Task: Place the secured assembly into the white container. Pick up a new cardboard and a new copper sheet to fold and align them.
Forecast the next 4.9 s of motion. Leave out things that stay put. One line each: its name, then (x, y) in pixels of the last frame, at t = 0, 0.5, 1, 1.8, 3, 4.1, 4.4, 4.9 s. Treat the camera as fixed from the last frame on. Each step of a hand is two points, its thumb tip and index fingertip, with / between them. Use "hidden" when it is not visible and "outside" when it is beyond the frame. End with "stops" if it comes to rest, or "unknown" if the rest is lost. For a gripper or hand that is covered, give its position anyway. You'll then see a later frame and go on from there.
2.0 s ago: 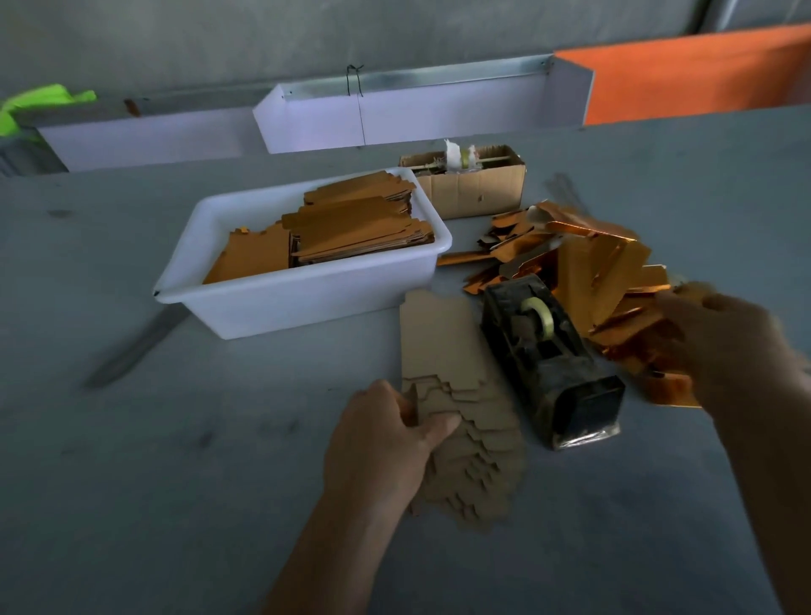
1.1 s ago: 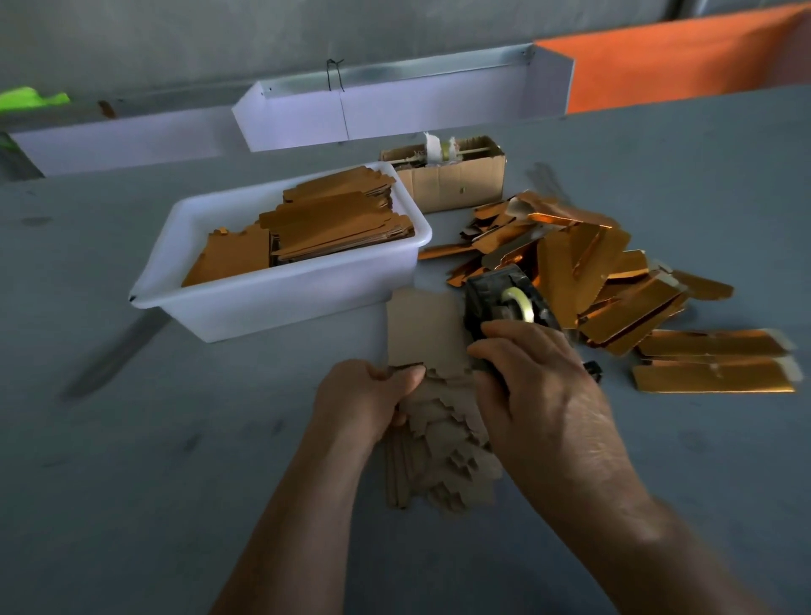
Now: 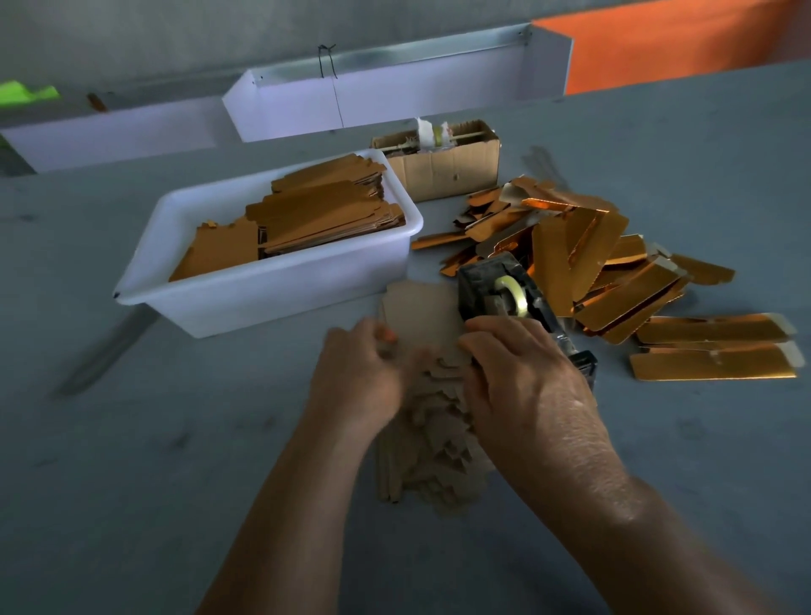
copper foil cardboard sleeve: (424, 325) (418, 325) (388, 341) (403, 379) (421, 420) (427, 431) (394, 393) (373, 371)
left hand: (432, 333)/(396, 336) (395, 325)/(379, 344) (360, 364)/(368, 384) (419, 365)/(411, 363) (410, 383)/(411, 365) (396, 359)/(394, 322) (398, 388)/(403, 373) (392, 358)/(414, 367)
right hand: (483, 380)/(472, 361) (485, 379)/(474, 358) (441, 347)/(438, 321) (435, 383)/(422, 378) (417, 384)/(416, 339) (407, 375)/(389, 367) (411, 368)/(406, 365) (378, 409)/(372, 342)

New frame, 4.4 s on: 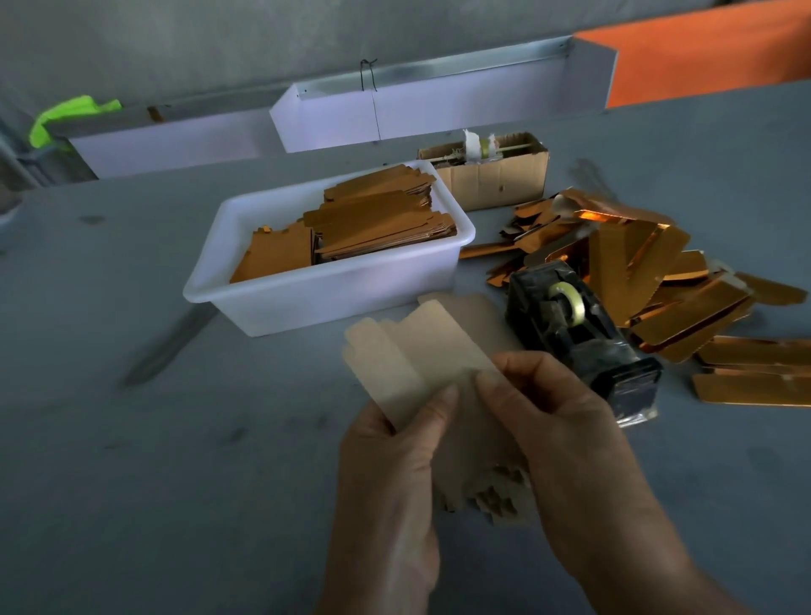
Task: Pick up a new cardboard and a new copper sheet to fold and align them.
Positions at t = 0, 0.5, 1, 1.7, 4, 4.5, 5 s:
copper foil cardboard sleeve: (454, 399) (433, 376) (450, 399) (441, 382) (503, 405) (512, 437) (485, 451)
left hand: (464, 395)/(465, 380) (455, 364)/(478, 375) (461, 383)/(465, 372) (477, 381)/(469, 395) unknown
right hand: (473, 375)/(470, 372) (444, 414)/(437, 348) (453, 410)/(460, 364) (455, 429)/(468, 347) (506, 379)/(469, 393) (521, 395)/(513, 407) (583, 397)/(671, 300)

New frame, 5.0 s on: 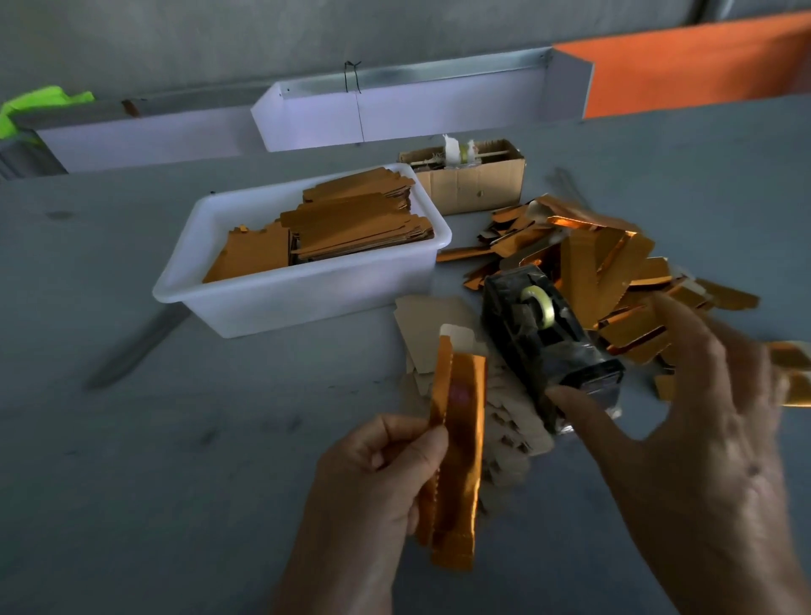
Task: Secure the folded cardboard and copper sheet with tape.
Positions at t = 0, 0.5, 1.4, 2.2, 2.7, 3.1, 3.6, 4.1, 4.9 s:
copper foil cardboard sleeve: (454, 450) (464, 418) (565, 394) (572, 386) (574, 384) (545, 395) (538, 400) (537, 402) (526, 374)
black tape dispenser: (551, 345) (536, 346) (520, 329) stops
left hand: (456, 436)/(458, 447) (454, 404)/(467, 422) (549, 374)/(561, 390) (559, 366)/(561, 382) (564, 358)/(564, 365) (540, 377)/(546, 383) (543, 387)/(551, 397) (531, 376)/(546, 399) (516, 388)/(520, 399)
right hand: (549, 397)/(632, 304) (559, 362)/(558, 361) (573, 354)/(559, 362) (571, 384)/(567, 391) (568, 392)/(571, 397) (627, 423)/(595, 403) (568, 421)/(543, 304) (528, 397)/(537, 297) (531, 420)/(502, 364)

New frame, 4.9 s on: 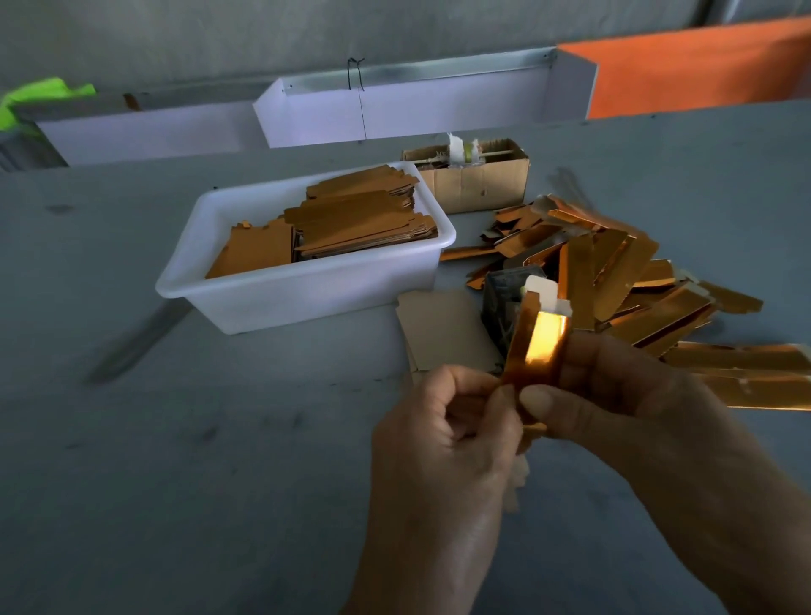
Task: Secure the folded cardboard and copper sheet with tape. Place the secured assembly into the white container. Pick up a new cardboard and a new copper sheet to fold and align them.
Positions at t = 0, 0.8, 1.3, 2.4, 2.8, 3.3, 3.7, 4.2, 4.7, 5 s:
copper foil cardboard sleeve: (532, 374) (613, 302) (635, 300) stops
copper foil cardboard sleeve: (445, 331) (445, 331) (445, 331) (433, 344) (431, 351) (434, 346) (436, 339) (432, 345) (443, 313) (427, 345)
left hand: (521, 388)/(525, 399) (450, 393)/(420, 399) (446, 353)/(418, 403) (409, 371)/(405, 384) (396, 364)/(397, 392) (390, 350)/(393, 364) (386, 356)/(393, 364) (395, 347)/(430, 355) (385, 329)/(395, 312) (359, 299)/(382, 295)
right hand: (538, 421)/(508, 364) (638, 269)/(651, 279) (498, 397)/(500, 359) (458, 405)/(463, 384) (467, 436)/(463, 402) (456, 340)/(514, 263) (463, 367)/(459, 359) (462, 366)/(445, 380) (454, 344)/(457, 344) (515, 326)/(509, 295)

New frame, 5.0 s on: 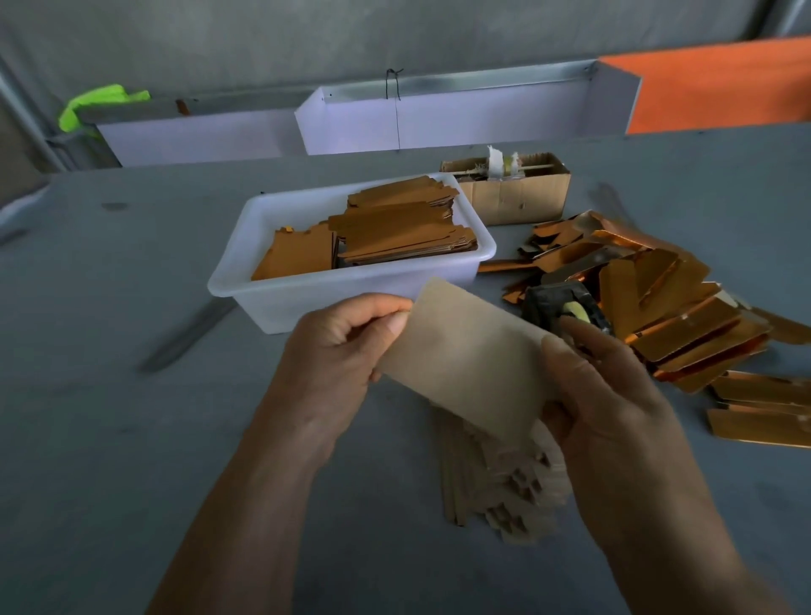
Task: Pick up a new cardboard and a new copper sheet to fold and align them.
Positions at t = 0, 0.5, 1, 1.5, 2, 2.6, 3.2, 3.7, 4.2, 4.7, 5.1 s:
copper foil cardboard sleeve: (471, 359) (461, 363) (468, 360) (484, 391) (483, 406) (495, 339) (506, 322) (511, 331) (503, 331) (468, 339) (464, 347)
left hand: (404, 309)/(429, 308) (425, 369)/(439, 359) (422, 360)/(434, 354) (456, 381)/(456, 374) (443, 392)/(448, 414) (464, 348)/(461, 351) (473, 333)/(486, 327) (469, 319)/(480, 317) (460, 320)/(479, 335) (456, 319)/(449, 277) (469, 357)/(465, 335)
right hand: (563, 346)/(554, 313) (507, 362)/(504, 362) (515, 376)/(495, 361) (525, 395)/(512, 403) (520, 404)/(512, 406) (542, 361)/(540, 351) (553, 347)/(547, 334) (566, 356)/(555, 344) (563, 359)/(550, 348) (485, 322)/(473, 328) (518, 347)/(500, 347)

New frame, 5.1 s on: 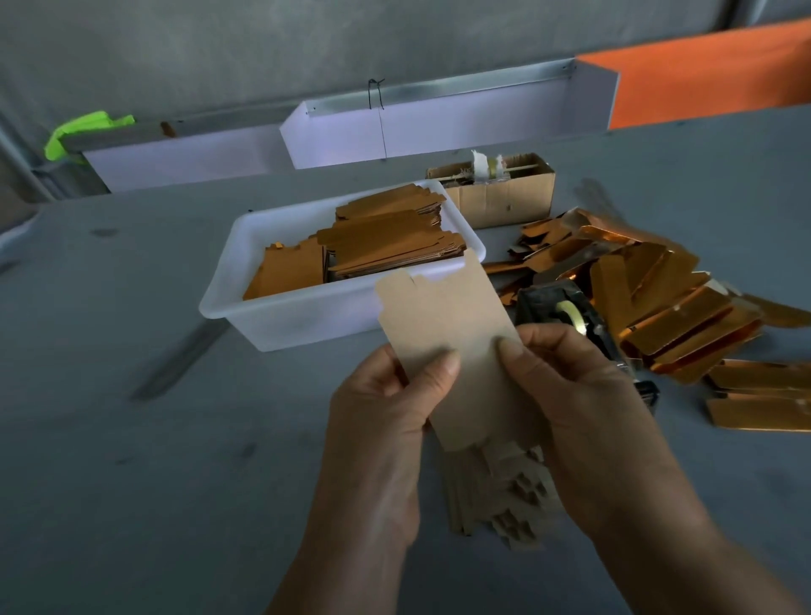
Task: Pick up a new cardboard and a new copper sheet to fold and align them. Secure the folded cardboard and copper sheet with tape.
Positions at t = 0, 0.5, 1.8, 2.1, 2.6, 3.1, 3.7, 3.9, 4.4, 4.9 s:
copper foil cardboard sleeve: (459, 355) (461, 357) (469, 373) (446, 372) (455, 386) (475, 424) (488, 426) (492, 434) (501, 414) (492, 459)
left hand: (464, 365)/(459, 343) (427, 347)/(459, 349) (447, 369)/(461, 360) (459, 363)/(467, 369) (465, 366)/(484, 389) (477, 401)/(501, 416) (470, 401)/(475, 377) (477, 404)/(485, 389) (469, 481)/(472, 407) (470, 452)/(477, 442)
right hand: (512, 352)/(495, 352) (499, 357)/(499, 356) (489, 367)/(502, 363) (458, 392)/(474, 369) (478, 379)/(448, 361) (494, 374)/(461, 367) (503, 370)/(473, 366) (506, 376)/(482, 374) (503, 384)/(476, 394) (480, 410)/(476, 427)

